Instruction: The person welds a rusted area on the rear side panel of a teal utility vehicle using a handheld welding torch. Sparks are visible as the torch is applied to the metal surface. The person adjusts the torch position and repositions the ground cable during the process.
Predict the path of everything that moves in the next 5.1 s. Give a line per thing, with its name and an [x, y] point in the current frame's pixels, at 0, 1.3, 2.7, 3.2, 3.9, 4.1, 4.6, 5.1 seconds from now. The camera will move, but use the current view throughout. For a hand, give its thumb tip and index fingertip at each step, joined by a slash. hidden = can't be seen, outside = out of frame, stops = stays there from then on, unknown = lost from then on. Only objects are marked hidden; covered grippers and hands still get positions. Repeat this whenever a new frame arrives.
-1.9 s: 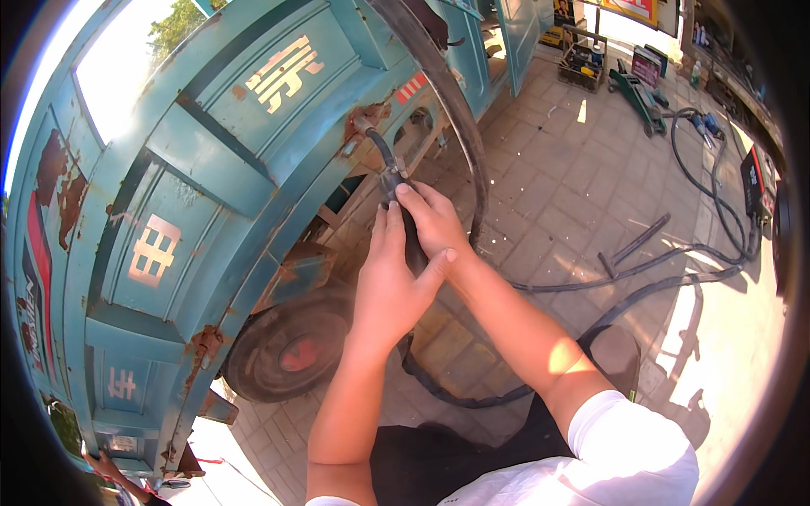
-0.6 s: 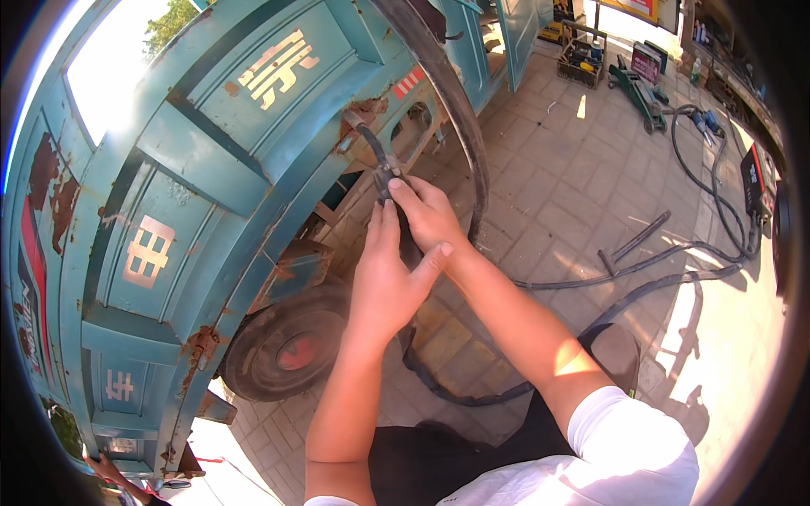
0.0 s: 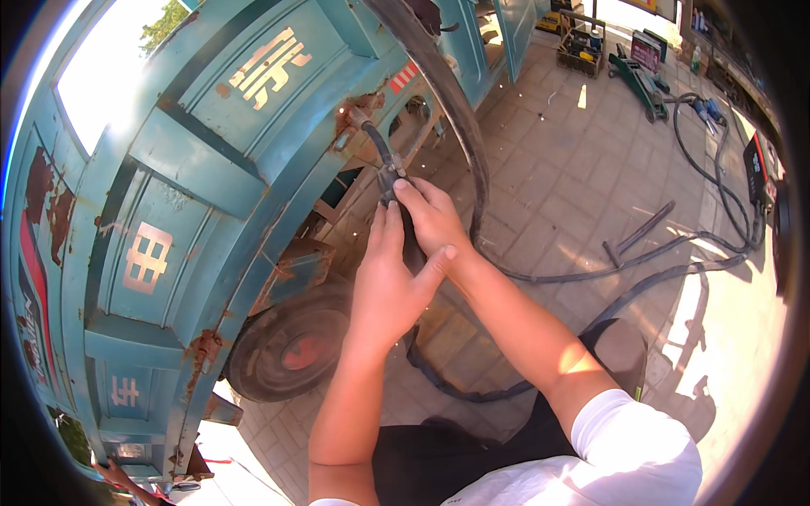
black welding torch: [391, 176] [399, 178] [388, 177] [386, 180] [383, 180] [383, 181] [366, 180] [370, 176]
left hand: [451, 253]/[391, 201] [468, 254]/[411, 201] [455, 251]/[399, 201] [453, 253]/[398, 202] [454, 253]/[398, 202] [441, 242]/[396, 205] [374, 179]/[364, 180] [385, 176]/[373, 171]
right hand: [398, 177]/[386, 192] [405, 176]/[395, 197] [387, 184]/[378, 193] [386, 188]/[378, 195] [384, 191]/[377, 193] [384, 189]/[378, 193] [377, 189]/[365, 227] [380, 188]/[370, 228]

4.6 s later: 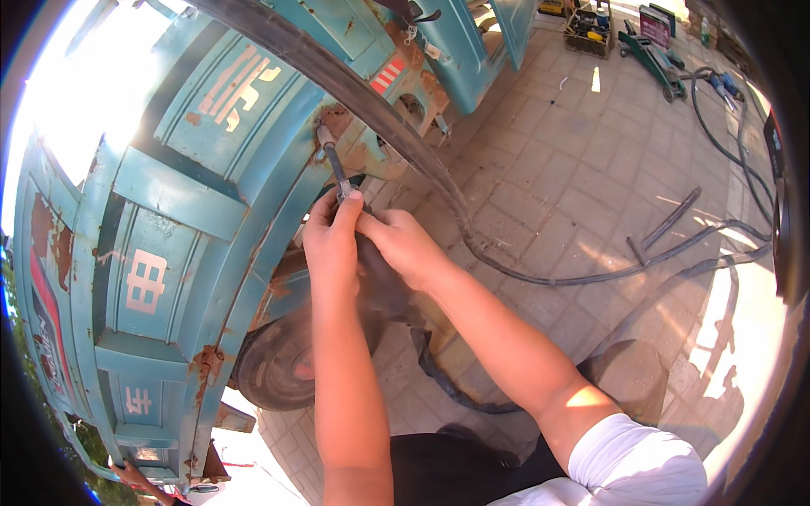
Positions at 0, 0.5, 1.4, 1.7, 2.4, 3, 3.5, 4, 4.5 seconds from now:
black welding torch: [346, 192] [350, 188] [349, 200] [350, 205] [357, 211] [357, 202] [352, 204] [324, 290] [297, 300]
left hand: [353, 191]/[349, 191] [363, 187]/[356, 181] [362, 211]/[328, 193] [363, 204]/[282, 184] [365, 198]/[318, 206] [368, 194]/[342, 191] [363, 200]/[339, 200] [333, 279]/[311, 272] [328, 289]/[292, 270]
right hand: [356, 202]/[349, 242] [360, 200]/[357, 242] [359, 222]/[356, 251] [359, 225]/[366, 252] [375, 218]/[376, 243] [369, 215]/[380, 246] [367, 218]/[377, 248] [366, 333]/[365, 283] [632, 274]/[627, 266]

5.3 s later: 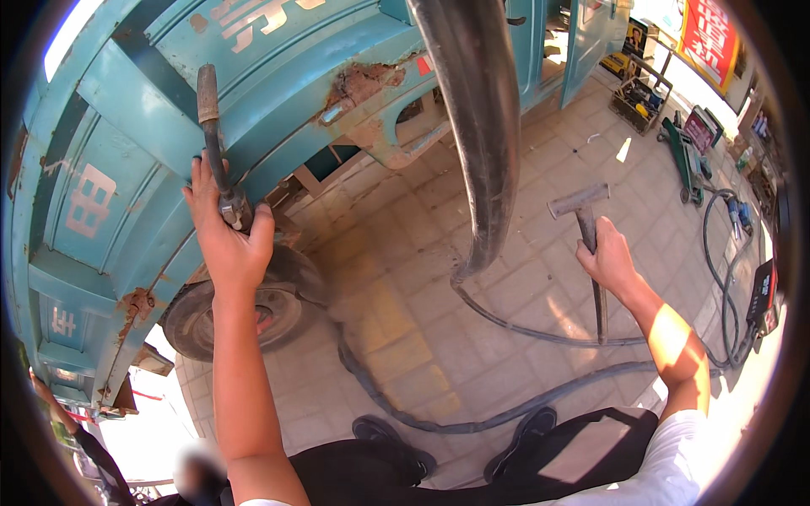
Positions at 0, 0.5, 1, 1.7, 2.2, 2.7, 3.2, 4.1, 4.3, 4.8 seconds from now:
black welding torch: [235, 210] [254, 212] [254, 211] [250, 210] [246, 226] [266, 235] [332, 231] [387, 188] [396, 185] [385, 178]
metal hammer: [590, 238] [480, 90] [405, 91] [425, 92] [440, 129] [513, 261] [558, 255] [564, 291] stops
left hand: [254, 210]/[222, 160] [267, 214]/[243, 169] [268, 212]/[246, 169] [266, 213]/[243, 167] [270, 232]/[235, 175] [293, 242]/[272, 198] [355, 218]/[353, 214] [392, 163]/[364, 166] [419, 220]/[373, 185] [404, 226]/[360, 196]
right hand: [583, 247]/[595, 239] [467, 129]/[473, 127] [427, 122]/[423, 77] [438, 126]/[441, 90] [449, 163]/[451, 129] [444, 157]/[443, 136] [555, 257]/[564, 257] [402, 199]/[391, 183] [406, 198]/[394, 184] [396, 191]/[384, 184]

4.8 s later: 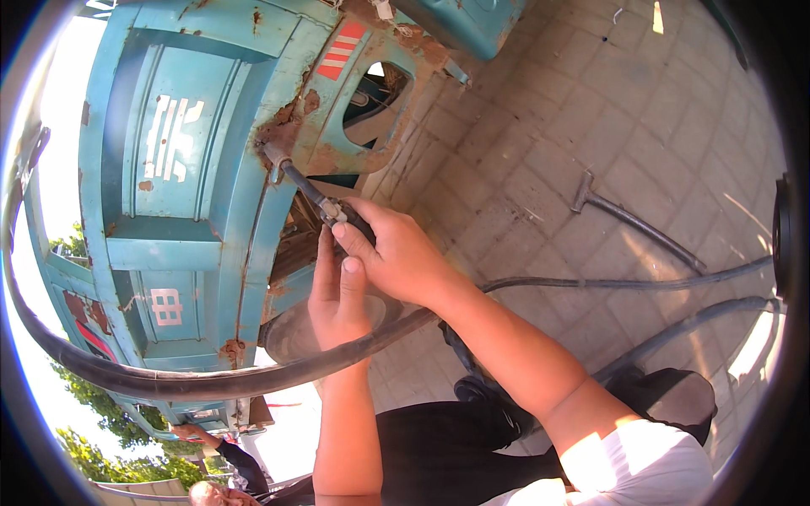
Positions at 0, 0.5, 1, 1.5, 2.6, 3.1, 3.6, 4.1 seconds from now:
black welding torch: [333, 211] [327, 208] [321, 209] [318, 209] [326, 203] [330, 194] [331, 204] [327, 204]
black ground cable with clamp: [221, 383] [221, 383] [221, 383] [221, 383] [221, 383] [150, 328] [175, 328] [206, 400]
left hand: [353, 257]/[330, 229] [337, 252]/[323, 223] [333, 253]/[321, 225] [332, 251]/[322, 223] [340, 264]/[323, 230] unknown
right hand: [337, 226]/[346, 209] [330, 222]/[346, 215] [326, 224]/[343, 221] [321, 224]/[340, 224] [326, 217]/[331, 214] [329, 212]/[335, 195] [327, 223]/[336, 197] [321, 223]/[330, 203]

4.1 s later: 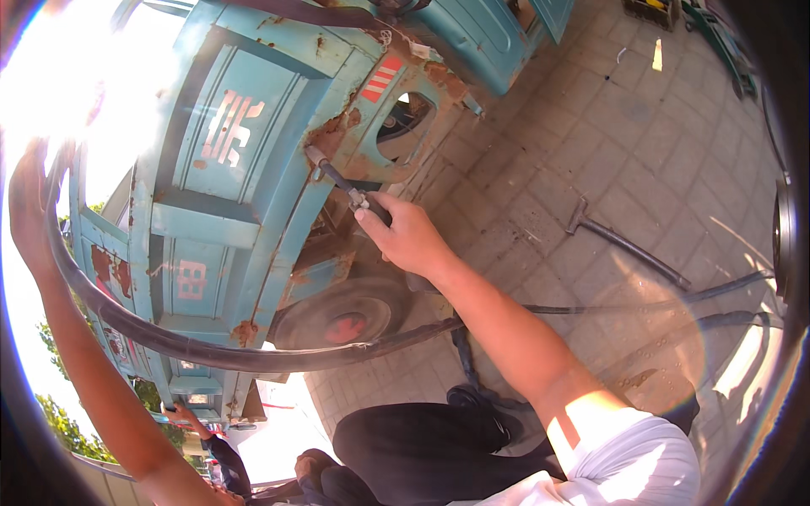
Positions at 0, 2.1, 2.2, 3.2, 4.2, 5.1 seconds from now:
black ground cable with clamp: [228, 357] [230, 325] [235, 345] [245, 357] stops
left hand: [43, 167]/[41, 144] [54, 185]/[49, 167] [48, 191]/[44, 174] [59, 309]/[52, 263] [361, 221]/[348, 200] [374, 219]/[354, 197]
right hand: [356, 214]/[362, 202] [362, 212]/[367, 193] [362, 212]/[367, 195] [372, 207]/[380, 187] [362, 213]/[366, 203] [368, 211]/[370, 199]

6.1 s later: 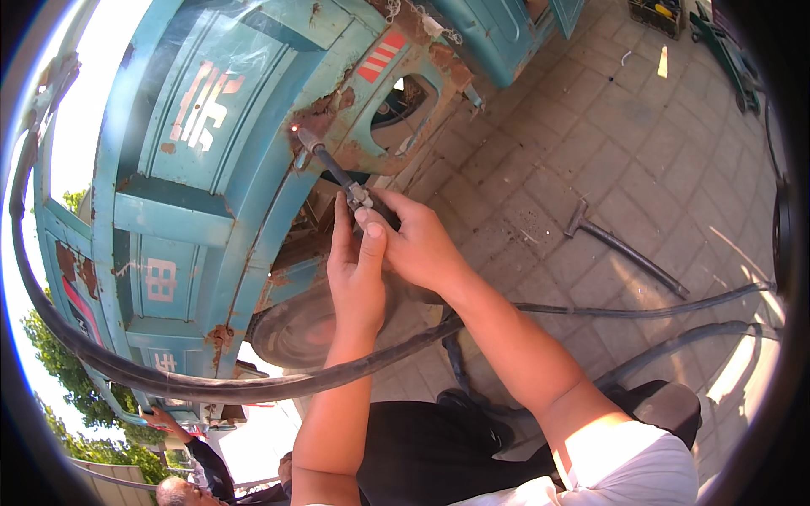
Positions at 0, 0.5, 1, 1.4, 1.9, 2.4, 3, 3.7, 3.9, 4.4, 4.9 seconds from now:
black welding torch: [358, 197] [357, 193] [362, 196] [356, 191] [372, 187] [368, 181] [372, 185] [368, 184] [375, 186] [365, 184] [374, 189]
left hand: [369, 222]/[344, 194] [362, 219]/[340, 191] [372, 223]/[347, 194] [364, 216]/[341, 190] [387, 216]/[355, 188] [386, 208]/[353, 183] [389, 217]/[355, 189] [383, 212]/[353, 184] [391, 216]/[359, 189] [380, 214]/[350, 186] [389, 218]/[358, 188]
right hand: [362, 212]/[361, 194] [357, 208]/[359, 195] [363, 211]/[365, 202] [358, 207]/[361, 196] [372, 196]/[369, 194] [369, 191]/[367, 193] [371, 197]/[372, 197] [370, 194]/[369, 196] [373, 199]/[372, 200] [365, 195]/[367, 198] [371, 201]/[375, 203]

